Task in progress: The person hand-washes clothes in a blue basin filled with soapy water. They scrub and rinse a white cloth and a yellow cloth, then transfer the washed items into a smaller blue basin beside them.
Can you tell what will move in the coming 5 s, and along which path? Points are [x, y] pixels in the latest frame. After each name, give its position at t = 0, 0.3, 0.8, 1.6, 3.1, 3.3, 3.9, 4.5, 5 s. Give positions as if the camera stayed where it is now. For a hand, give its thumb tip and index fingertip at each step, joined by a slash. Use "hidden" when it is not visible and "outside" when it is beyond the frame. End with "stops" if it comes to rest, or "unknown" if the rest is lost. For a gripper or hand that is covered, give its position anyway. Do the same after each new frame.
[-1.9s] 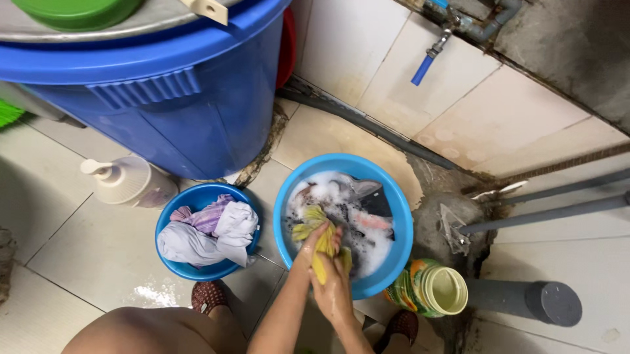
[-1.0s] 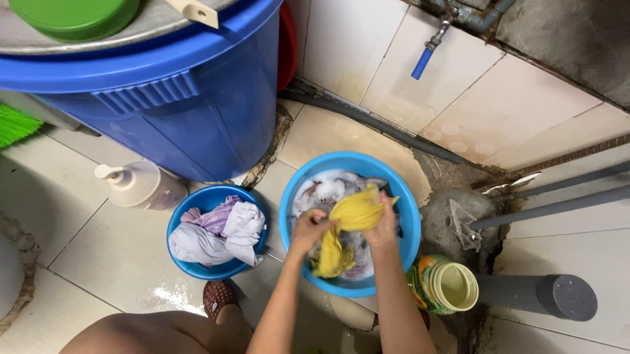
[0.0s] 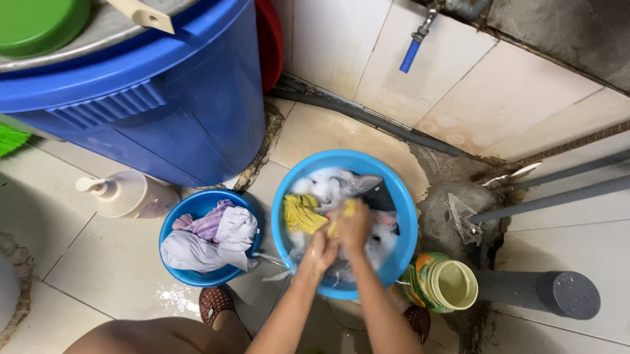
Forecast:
yellow cloth: [317, 217] [310, 229] [317, 226] [313, 223] [306, 220] [315, 222] [361, 217] [358, 224] [345, 243]
left hand: [333, 223]/[342, 217] [320, 212]/[327, 215] [307, 225]/[309, 231] [323, 221]/[331, 229] [329, 250]/[326, 243] [338, 248]/[337, 230] [328, 205]/[336, 189] [360, 172]/[351, 164] [341, 184]/[343, 179]
right hand: [335, 217]/[342, 210] [312, 257]/[315, 246] [345, 234]/[351, 227] [340, 237]/[350, 239] [337, 248]/[347, 234] [349, 226]/[349, 225] [415, 219]/[402, 215] [377, 193]/[352, 189] [361, 214]/[334, 212]

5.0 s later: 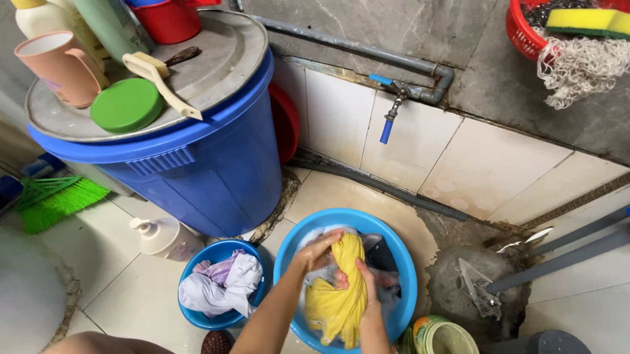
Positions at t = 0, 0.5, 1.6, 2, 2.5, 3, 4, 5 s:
yellow cloth: [344, 290] [333, 286] [328, 293] [324, 319] [326, 270] [330, 269] [314, 264] [322, 255]
left hand: [341, 234]/[346, 231] [353, 244]/[353, 238] [358, 235]/[367, 224] [340, 246]/[345, 244] [335, 259]/[338, 256] [316, 233]/[327, 241] [324, 249]/[320, 250] [333, 263]/[340, 255]
right hand: [355, 260]/[332, 258] [326, 259]/[324, 260] [330, 259]/[326, 261] [323, 272]/[326, 270] [320, 272]/[332, 252] [346, 259]/[330, 262] [322, 278]/[330, 265] [345, 274]/[324, 274]

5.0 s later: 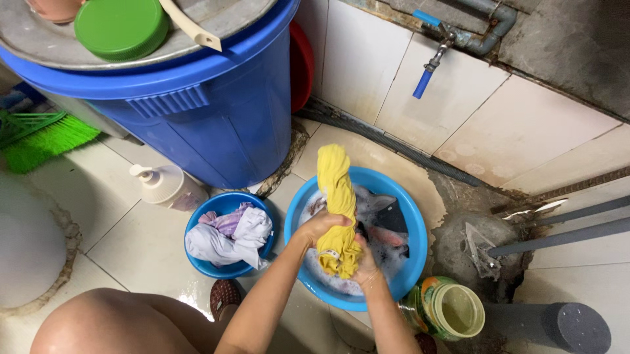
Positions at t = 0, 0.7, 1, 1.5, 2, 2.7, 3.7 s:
yellow cloth: [337, 211] [350, 200] [338, 199] [322, 204] [259, 196] [221, 216] [214, 218]
left hand: [348, 220]/[355, 213] [355, 222]/[350, 209] [351, 209]/[345, 203] [339, 216]/[331, 212] [266, 209]/[251, 190] [237, 208]/[234, 194] [339, 256]/[338, 259]
right hand: [358, 232]/[334, 230] [325, 239]/[335, 228] [327, 246]/[341, 214] [327, 246]/[341, 227] [292, 247]/[299, 221] [328, 244]/[329, 233] [343, 251]/[344, 251]

